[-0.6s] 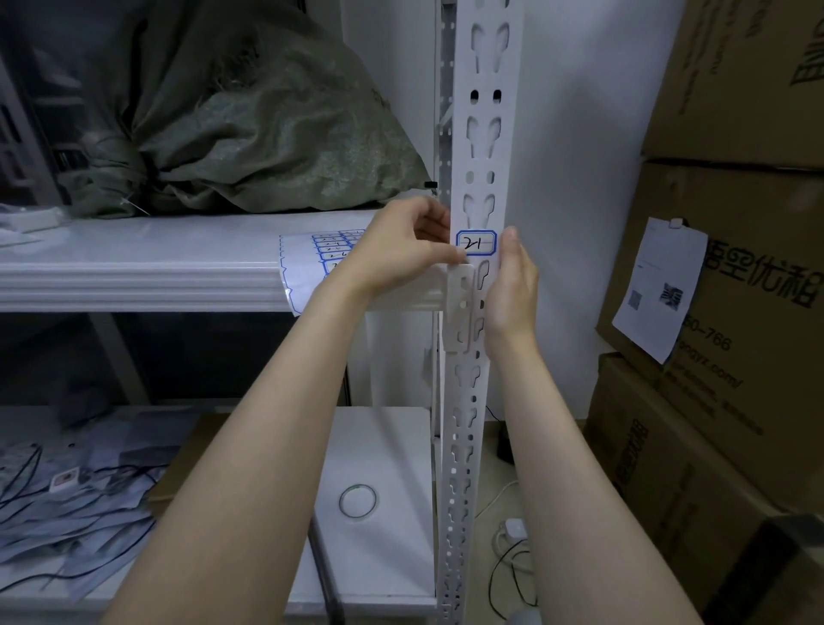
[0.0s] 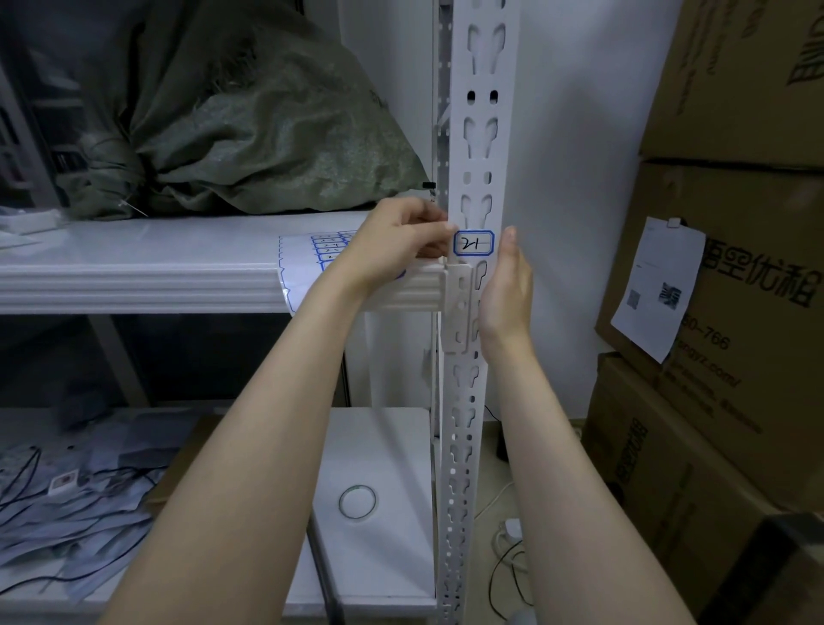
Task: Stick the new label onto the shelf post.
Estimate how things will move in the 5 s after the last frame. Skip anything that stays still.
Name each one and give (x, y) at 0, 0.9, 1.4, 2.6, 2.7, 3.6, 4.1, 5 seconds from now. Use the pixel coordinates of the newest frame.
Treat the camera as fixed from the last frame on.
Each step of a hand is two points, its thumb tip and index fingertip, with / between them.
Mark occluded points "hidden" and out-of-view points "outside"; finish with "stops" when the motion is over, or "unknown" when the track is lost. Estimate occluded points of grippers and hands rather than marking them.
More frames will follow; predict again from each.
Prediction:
left hand: (452, 232)/(447, 227) (448, 225)/(452, 233) (449, 249)/(452, 232) (473, 231)/(450, 233) (475, 233)/(449, 233) (473, 231)/(452, 234) (471, 230)/(450, 233) (459, 247)/(448, 228)
right hand: (504, 228)/(464, 232) (498, 224)/(463, 239) (480, 229)/(467, 247) (488, 231)/(465, 241) (486, 233)/(465, 239) (486, 235)/(466, 244) (477, 251)/(466, 242) (484, 234)/(464, 245)

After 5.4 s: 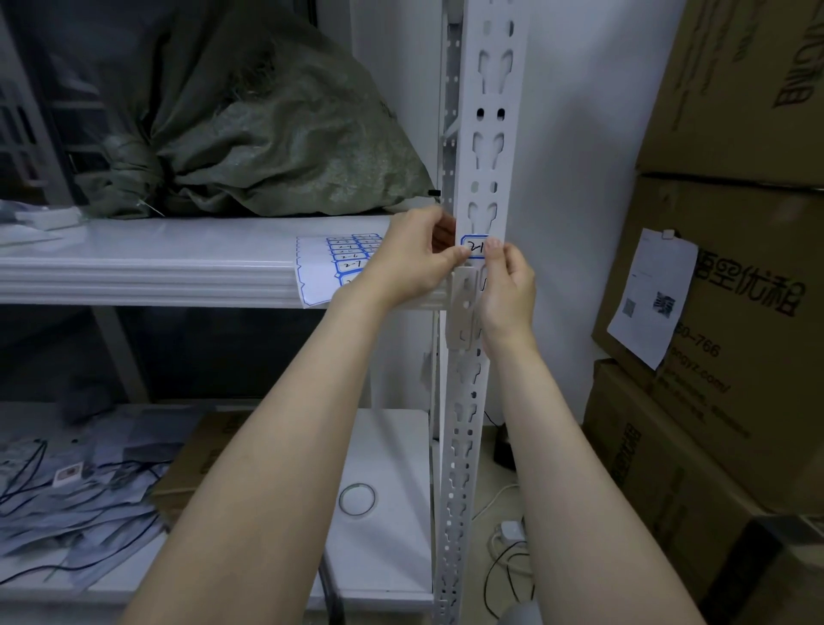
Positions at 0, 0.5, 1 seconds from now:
left hand: (467, 246)/(459, 233) (475, 233)/(460, 237) (462, 217)/(462, 237)

